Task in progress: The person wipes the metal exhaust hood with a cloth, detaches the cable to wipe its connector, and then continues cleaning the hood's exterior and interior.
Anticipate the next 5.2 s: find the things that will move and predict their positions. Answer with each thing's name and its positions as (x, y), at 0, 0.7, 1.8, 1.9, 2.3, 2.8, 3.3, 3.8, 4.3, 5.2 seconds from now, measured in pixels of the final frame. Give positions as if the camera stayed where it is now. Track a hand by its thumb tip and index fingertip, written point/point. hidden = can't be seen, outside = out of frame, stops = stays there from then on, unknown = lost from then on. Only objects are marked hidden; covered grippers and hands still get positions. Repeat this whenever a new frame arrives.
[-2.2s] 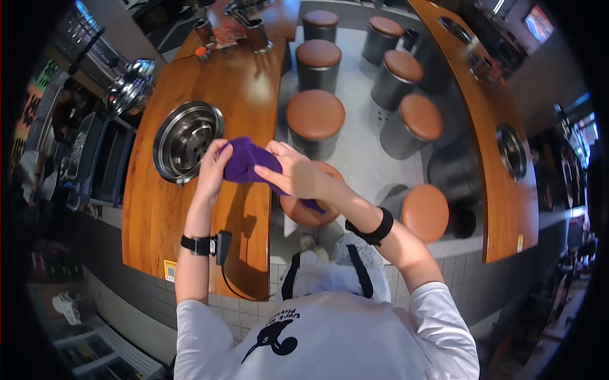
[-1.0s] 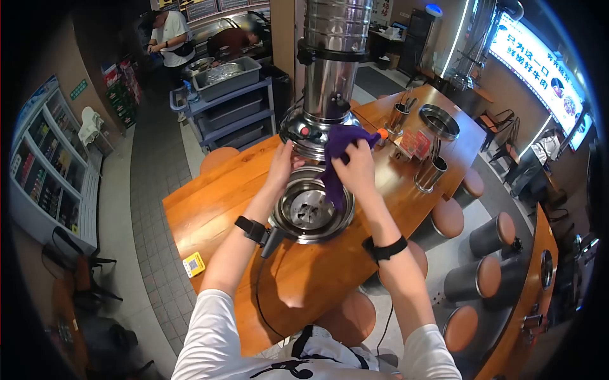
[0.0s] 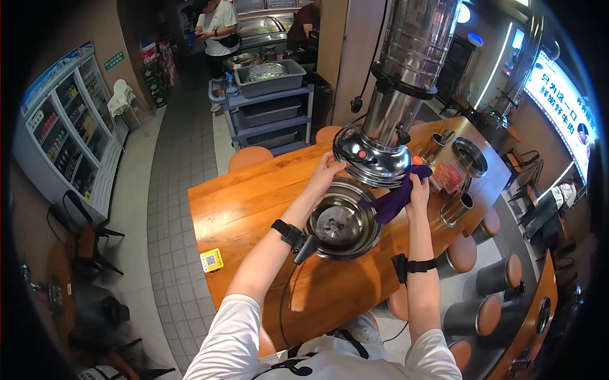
purple cloth: (400, 193) (375, 168) (399, 173) (400, 167) (398, 161) (405, 152) (406, 157) (412, 148) (417, 138) (403, 143)
left hand: (342, 157)/(343, 157) (347, 157)/(350, 165) (343, 162)/(344, 169) (344, 164)/(343, 173) (343, 164)/(342, 173) (343, 163)/(344, 171) (344, 165)/(345, 172) (343, 165)/(344, 172) (344, 165)/(346, 171) (346, 167)/(351, 171)
right hand: (411, 173)/(413, 167) (351, 189)/(354, 174) (398, 159)/(405, 151) (398, 149)/(407, 140) (402, 134)/(408, 128) (412, 127)/(414, 122) (415, 131)/(410, 128) (421, 118)/(416, 118) (425, 111)/(420, 112) (403, 132)/(419, 133)

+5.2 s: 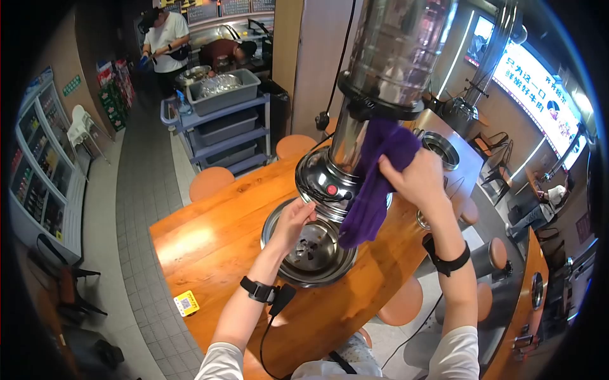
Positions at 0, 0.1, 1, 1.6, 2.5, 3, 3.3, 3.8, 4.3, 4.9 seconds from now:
purple cloth: (379, 171) (377, 173) (389, 187) (383, 171) (408, 152) (437, 51) (426, 72) (411, 151) (380, 194) (384, 177)
metal exhaust hood: (341, 180) (338, 180) (338, 185) (339, 188) (350, 184) (374, 162) (357, 168) (337, 177) (340, 181) (342, 173)
left hand: (312, 202)/(318, 205) (313, 203)/(320, 204) (308, 212)/(314, 208) (300, 204)/(304, 201) (303, 210)/(309, 206) (310, 209)/(316, 201) (310, 207)/(316, 199) (310, 204)/(316, 201) (305, 208)/(310, 201) (311, 204)/(317, 199)
right hand: (380, 159)/(398, 156) (373, 160)/(386, 153) (378, 200)/(382, 167) (368, 176)/(377, 148) (395, 159)/(403, 135) (413, 58)/(428, 34) (412, 79)/(413, 64) (451, 125)/(458, 113) (363, 200)/(370, 169) (369, 184)/(382, 161)

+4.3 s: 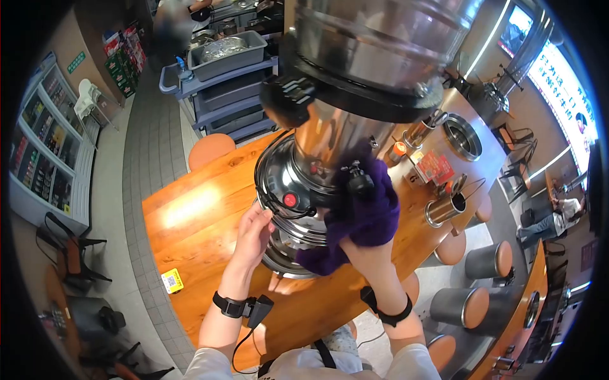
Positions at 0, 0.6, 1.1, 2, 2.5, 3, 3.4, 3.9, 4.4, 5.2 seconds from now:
purple cloth: (362, 217) (371, 194) (367, 235) (365, 220) (310, 204) (356, 221) (359, 211) (321, 220) (327, 225) (283, 229)
metal exhaust hood: (314, 185) (316, 177) (322, 185) (313, 184) (306, 175) (312, 180) (317, 179) (299, 179) (307, 176) (316, 185)
black cable with connector: (272, 205) (272, 205) (272, 205) (272, 205) (272, 205) (272, 205) (272, 205) (272, 205) (272, 205) (270, 193)
left hand: (269, 212)/(278, 202) (276, 209)/(286, 202) (273, 208)/(284, 206) (275, 209)/(285, 206) (282, 210)/(285, 218) (278, 201)/(281, 212) (283, 201)/(286, 211) (277, 209)/(267, 218) (258, 198)/(268, 195) (278, 231)/(261, 183)
right hand: (337, 220)/(352, 179) (348, 200)/(370, 170) (338, 244)/(355, 224) (342, 222)/(353, 203) (297, 219)/(312, 203) (344, 219)/(355, 210) (350, 202)/(359, 192) (303, 228)/(304, 210) (313, 224)/(322, 208) (279, 248)/(300, 246)

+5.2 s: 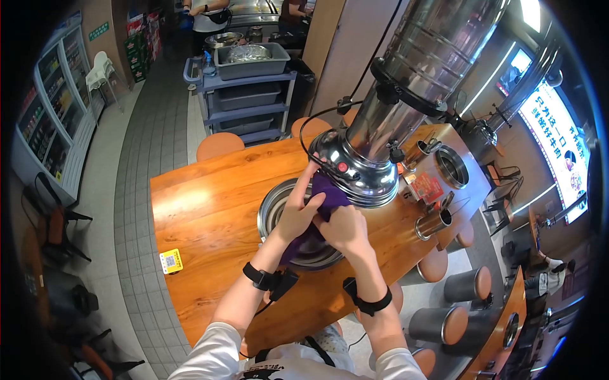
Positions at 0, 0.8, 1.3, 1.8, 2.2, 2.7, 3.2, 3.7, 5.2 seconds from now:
purple cloth: (324, 199) (297, 193) (308, 163) (330, 195) (333, 145) (335, 180) (352, 212) (324, 221) (309, 154)
metal exhaust hood: (356, 166) (356, 165) (353, 164) (346, 153) (358, 158) (362, 176) (369, 177) (365, 175) (358, 170)
black cable with connector: (322, 166) (331, 175) (329, 163) (333, 149) (329, 152) (333, 167) (354, 162) (344, 165) (344, 165)
left hand: (321, 199)/(314, 159) (272, 172)/(290, 173) (311, 163)/(308, 146) (326, 198)/(335, 181) (330, 149)/(336, 135) (320, 175)/(336, 165) (353, 197)/(354, 179) (321, 187)/(330, 185) (310, 146)/(308, 139)
right hand: (318, 216)/(332, 218) (343, 190)/(339, 171) (344, 175)/(349, 172) (348, 172)/(349, 170) (345, 176)/(346, 166) (369, 206)/(384, 184) (366, 202)/(383, 182) (363, 201)/(380, 182) (358, 205)/(386, 181)

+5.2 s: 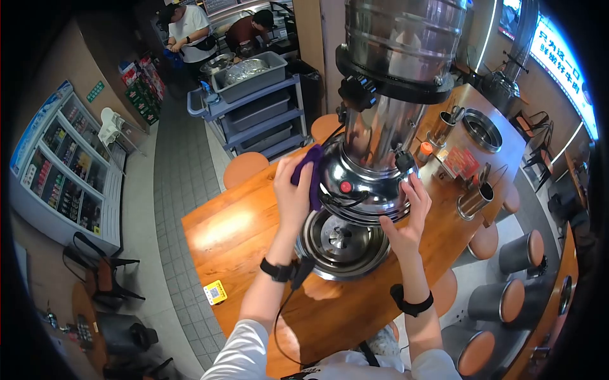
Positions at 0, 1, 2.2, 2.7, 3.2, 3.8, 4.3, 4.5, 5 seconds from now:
purple cloth: (310, 173) (374, 213) (365, 224) (416, 185) (371, 263) (405, 307) (435, 334) (429, 349) (455, 334)
left hand: (309, 165)/(306, 157) (313, 187)/(317, 198) (315, 183)/(318, 191) (310, 184)/(316, 192) (308, 191)/(317, 200) (396, 299)/(399, 293) (420, 331)/(416, 335) (408, 348)/(404, 356) (389, 352)/(387, 351)
right hand: (379, 216)/(404, 184) (377, 224)/(373, 211) (380, 197)/(375, 184) (421, 155)/(420, 147) (371, 231)/(374, 224) (426, 294)/(423, 286) (445, 331)/(436, 324) (441, 346)/(431, 337) (483, 311)/(469, 304)

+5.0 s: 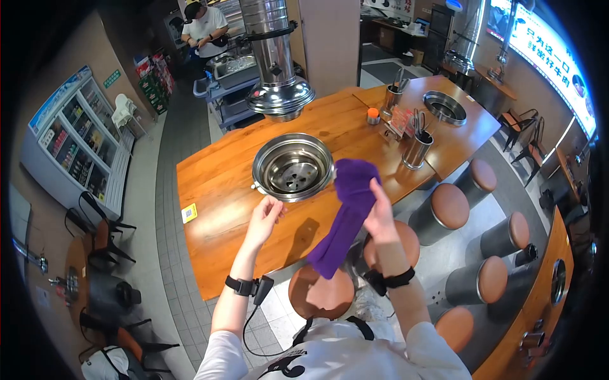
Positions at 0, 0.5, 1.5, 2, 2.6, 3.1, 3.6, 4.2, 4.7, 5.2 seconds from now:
purple cloth: (350, 204) (347, 84) (301, 82) (289, 78) (302, 78) (317, 94) (304, 71) (297, 60) (338, 63) (329, 84)
metal exhaust hood: (280, 97) (280, 97) (282, 99) (279, 110) (279, 110) (279, 107) (280, 103) (280, 93) (289, 92) (289, 92)
left hand: (280, 203)/(281, 207) (268, 123)/(268, 126) (251, 112)/(263, 113) (248, 118)/(255, 116) (250, 116)/(254, 114) (253, 114)/(263, 112) (254, 116)/(267, 122) (272, 110)/(284, 128) (329, 97)/(320, 96) (294, 100)/(288, 91)
right hand: (373, 178)/(356, 171) (351, 73)/(348, 70) (304, 93)/(300, 84) (281, 74)/(274, 75) (308, 83)/(303, 80) (305, 75)/(302, 73) (296, 49)/(293, 47) (290, 55)/(293, 48) (344, 53)/(347, 48) (328, 79)/(326, 73)

